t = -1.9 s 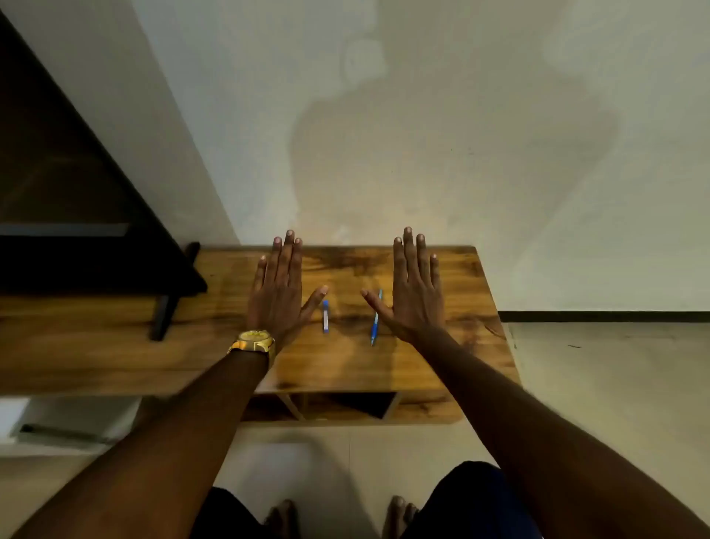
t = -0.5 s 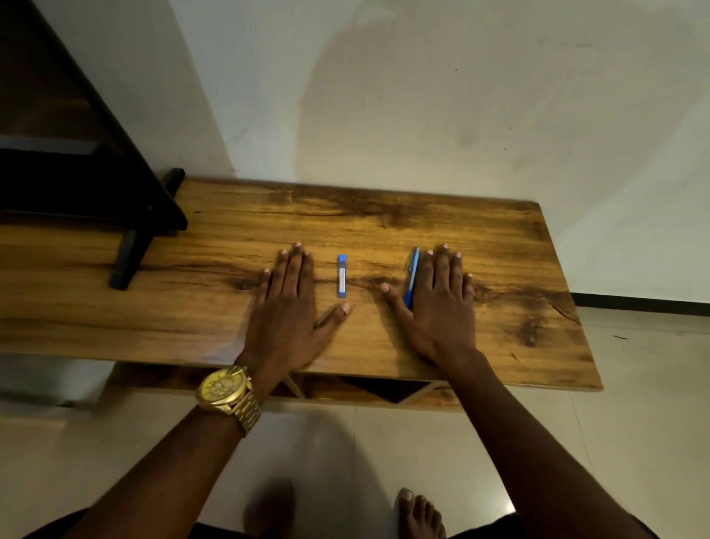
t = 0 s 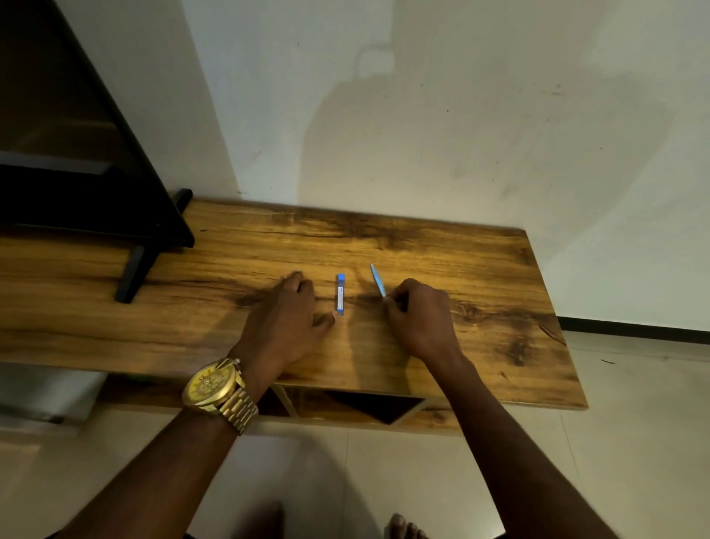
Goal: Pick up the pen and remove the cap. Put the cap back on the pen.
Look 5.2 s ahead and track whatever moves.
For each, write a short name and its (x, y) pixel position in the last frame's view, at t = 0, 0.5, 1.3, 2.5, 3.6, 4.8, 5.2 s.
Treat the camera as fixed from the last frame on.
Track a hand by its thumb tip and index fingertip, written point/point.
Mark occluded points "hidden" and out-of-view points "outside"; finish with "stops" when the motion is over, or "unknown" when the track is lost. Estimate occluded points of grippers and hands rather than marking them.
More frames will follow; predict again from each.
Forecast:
blue mechanical pencil: (384, 296) (363, 285) (368, 303) (375, 308) (371, 316) (387, 317) (386, 319)
small blue lead case cap: (341, 277) (341, 277) (341, 277) (341, 277) (341, 277) (344, 276) (353, 288)
small clear pencil end cap: (372, 267) (371, 243) (383, 277) (398, 303) stops
tiny white pencil eraser: hidden hidden hidden (392, 279) (424, 298) stops
left hand: (336, 302)/(314, 277) (364, 284)/(368, 281) (369, 307)/(368, 304) (375, 312)/(376, 307) (375, 310)/(373, 307) (346, 299)/(327, 287) (335, 301)/(328, 296)
right hand: (386, 294)/(389, 297) (374, 291)/(371, 289) (415, 269)/(413, 275) (398, 282)/(392, 283) (441, 268)/(441, 275) (385, 308)/(399, 314) (434, 265)/(432, 277)

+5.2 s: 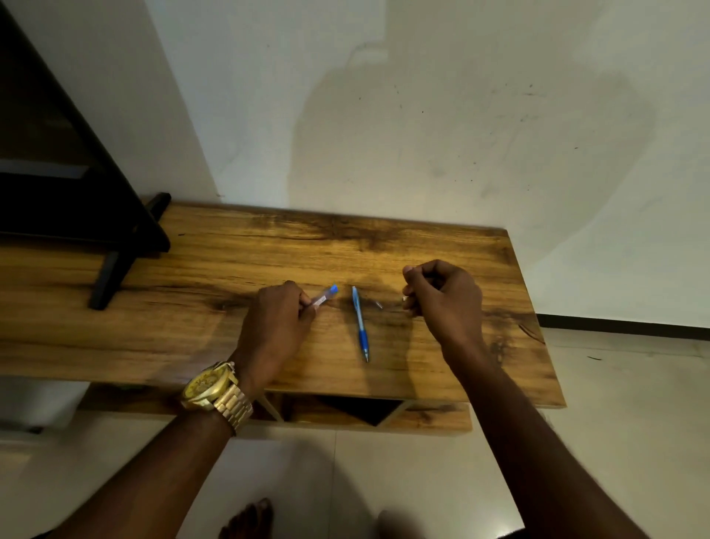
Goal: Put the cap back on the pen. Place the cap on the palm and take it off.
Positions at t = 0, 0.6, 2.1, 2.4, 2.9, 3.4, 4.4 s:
translucent pencil lead case: (319, 301) (326, 322) (317, 301) (382, 320) (411, 333) (420, 331) (412, 328)
small blue lead case cap: (333, 290) (341, 300) (411, 318) hidden hidden hidden hidden
left hand: (314, 303)/(307, 299) (319, 339)/(319, 330) (314, 313)/(312, 306) (368, 328)/(370, 319) (400, 329)/(403, 317) (406, 330)/(401, 314) (394, 326)/(396, 311)
right hand: (411, 266)/(409, 278) (379, 305)/(367, 309) (426, 284)/(426, 287) (477, 266)/(400, 248) (450, 286)/(390, 264) (449, 294)/(394, 273) (463, 288)/(419, 268)

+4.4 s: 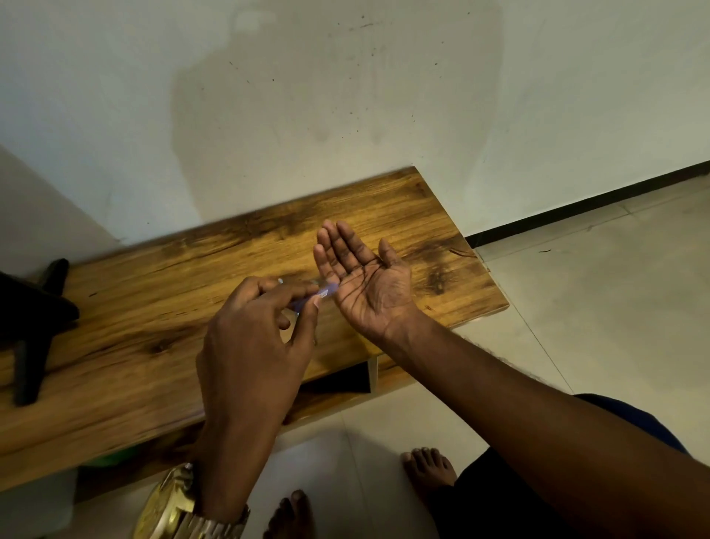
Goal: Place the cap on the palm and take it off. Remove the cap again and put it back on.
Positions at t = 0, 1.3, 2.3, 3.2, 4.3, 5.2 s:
blue mechanical pencil: (281, 310) (281, 310) (281, 310) (290, 310) (266, 291) (273, 295)
translucent pencil lead case: (318, 295) hidden (205, 324) stops
thin pencil lead: hidden hidden hidden (306, 251) (293, 228) hidden
left hand: (311, 299)/(310, 284) (262, 304)/(261, 299) (280, 298)/(280, 297) (310, 310)/(292, 333) (270, 301)/(267, 294) (275, 306)/(270, 296)
right hand: (378, 237)/(325, 234) (370, 224)/(308, 239) (328, 224)/(292, 245) (313, 246)/(314, 243) (309, 224)/(303, 225) (318, 235)/(314, 236)

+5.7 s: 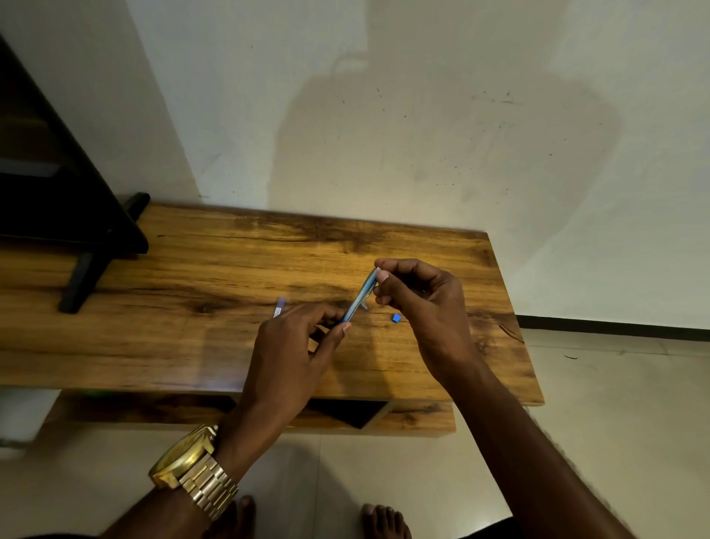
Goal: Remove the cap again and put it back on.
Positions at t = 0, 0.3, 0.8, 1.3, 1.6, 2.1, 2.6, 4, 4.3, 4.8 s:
blue mechanical pencil: (351, 313) (345, 303) (317, 288) (331, 293) (338, 300) (350, 309) (346, 308) (319, 286) (314, 281) (324, 288)
tiny white pencil eraser: (387, 301) (387, 301) hidden hidden hidden (404, 267) hidden (330, 227) (326, 220) (346, 232)
left hand: (344, 324)/(345, 313) (341, 317)/(341, 306) (317, 298)/(316, 289) (328, 304)/(328, 293) (336, 310)/(336, 299) (344, 319)/(347, 304) (338, 317)/(342, 301) (319, 296)/(319, 289) (311, 293)/(310, 285) (321, 300)/(319, 293)
right hand: (386, 279)/(382, 271) (415, 261)/(414, 250) (386, 298)/(388, 293) (386, 267)/(384, 265) (402, 267)/(401, 256) (412, 274)/(406, 270) (403, 283)/(401, 277) (367, 303)/(365, 292) (361, 307)/(356, 295) (402, 260)/(404, 250)

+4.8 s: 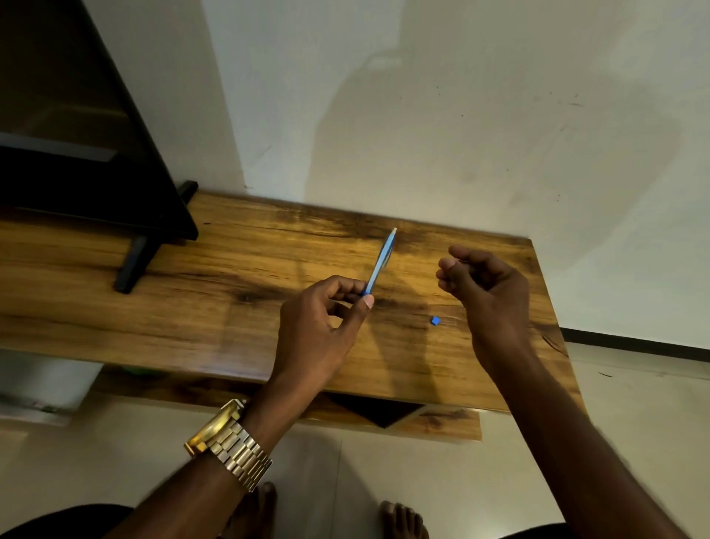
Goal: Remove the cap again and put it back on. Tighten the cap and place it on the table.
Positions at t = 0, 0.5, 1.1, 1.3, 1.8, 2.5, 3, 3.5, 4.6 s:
blue mechanical pencil: (369, 286) (396, 307) (393, 312) (392, 311) (392, 312) (370, 313) (379, 314) stops
translucent pencil lead case: hidden (328, 297) (328, 297) (328, 297) (328, 297) (328, 297) (328, 297) (320, 311) (395, 299)
small blue lead case cap: (435, 320) (435, 320) (435, 320) (435, 320) (435, 320) (435, 320) (435, 320) hidden (415, 280)
small clear pencil end cap: hidden hidden (437, 270) (437, 270) (436, 277) (372, 277) (385, 278) stops
tiny white pencil eraser: (395, 230) (429, 258) (437, 275) hidden hidden hidden hidden hidden hidden
left hand: (367, 298)/(365, 290) (391, 320)/(391, 308) (388, 321)/(390, 307) (387, 321)/(387, 306) (388, 322)/(389, 307) (378, 324)/(370, 320) (386, 324)/(374, 323) (322, 316)/(312, 309) (381, 315)/(378, 302)
right hand: (451, 263)/(453, 253) (466, 265)/(470, 262) (449, 269)/(443, 265) (448, 270)/(441, 266) (445, 276)/(438, 271) (462, 275)/(458, 276) (450, 304)/(447, 300) (439, 315)/(436, 305) (422, 287)/(421, 280)

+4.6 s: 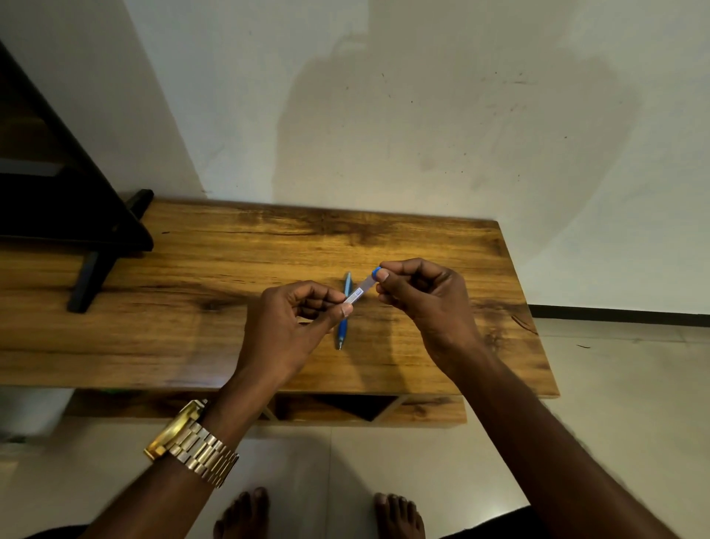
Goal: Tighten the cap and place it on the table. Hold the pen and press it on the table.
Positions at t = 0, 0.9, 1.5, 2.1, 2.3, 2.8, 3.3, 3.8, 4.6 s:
blue mechanical pencil: (345, 311) (345, 311) (345, 311) (345, 311) (345, 310) (411, 252) (398, 276) (398, 288) (406, 294)
translucent pencil lead case: (355, 295) (349, 297) (299, 299) (298, 307) stops
small blue lead case cap: (377, 272) (367, 280) (305, 286) stops
small clear pencil end cap: (348, 275) (348, 275) (348, 275) (348, 275) (348, 276) (448, 209) (438, 228) (436, 245) (445, 246)
left hand: (345, 311)/(341, 298) (341, 310)/(336, 303) (299, 306)/(291, 309) (323, 321)/(312, 308) (316, 344)/(270, 283) (321, 337)/(258, 271) (321, 336)/(263, 276) stops
right hand: (383, 280)/(382, 272) (374, 285)/(372, 282) (371, 284)/(371, 280) (344, 289)/(360, 271) (337, 298)/(353, 281) (418, 237)/(417, 230) (428, 214)/(425, 266) (425, 230)/(420, 281) (448, 220)/(427, 288)

